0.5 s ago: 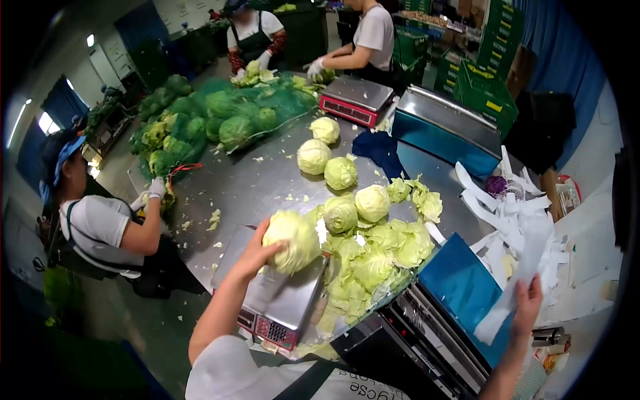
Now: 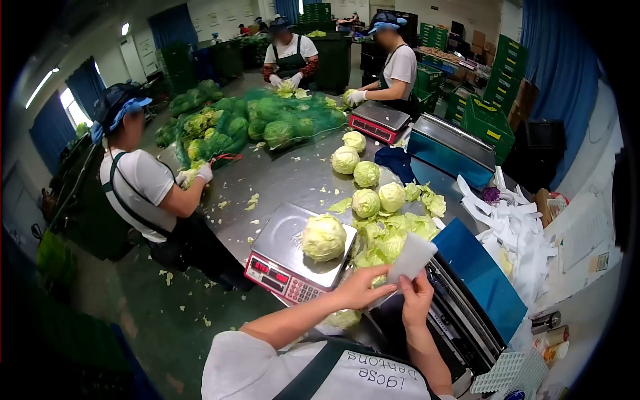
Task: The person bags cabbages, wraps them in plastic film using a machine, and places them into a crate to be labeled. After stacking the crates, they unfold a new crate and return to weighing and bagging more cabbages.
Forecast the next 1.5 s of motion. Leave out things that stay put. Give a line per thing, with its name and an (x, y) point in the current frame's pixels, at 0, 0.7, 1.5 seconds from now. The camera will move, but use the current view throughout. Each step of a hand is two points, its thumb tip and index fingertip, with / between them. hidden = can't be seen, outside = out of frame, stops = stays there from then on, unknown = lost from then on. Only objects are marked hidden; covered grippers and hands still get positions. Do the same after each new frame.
white foam net sleeve: (411, 259) (408, 330) (352, 321)
left hand: (393, 289)/(397, 269) (382, 301)/(389, 284) (329, 328)/(340, 321)
right hand: (401, 279)/(404, 269) (384, 295)/(387, 289) (383, 303)/(371, 296)

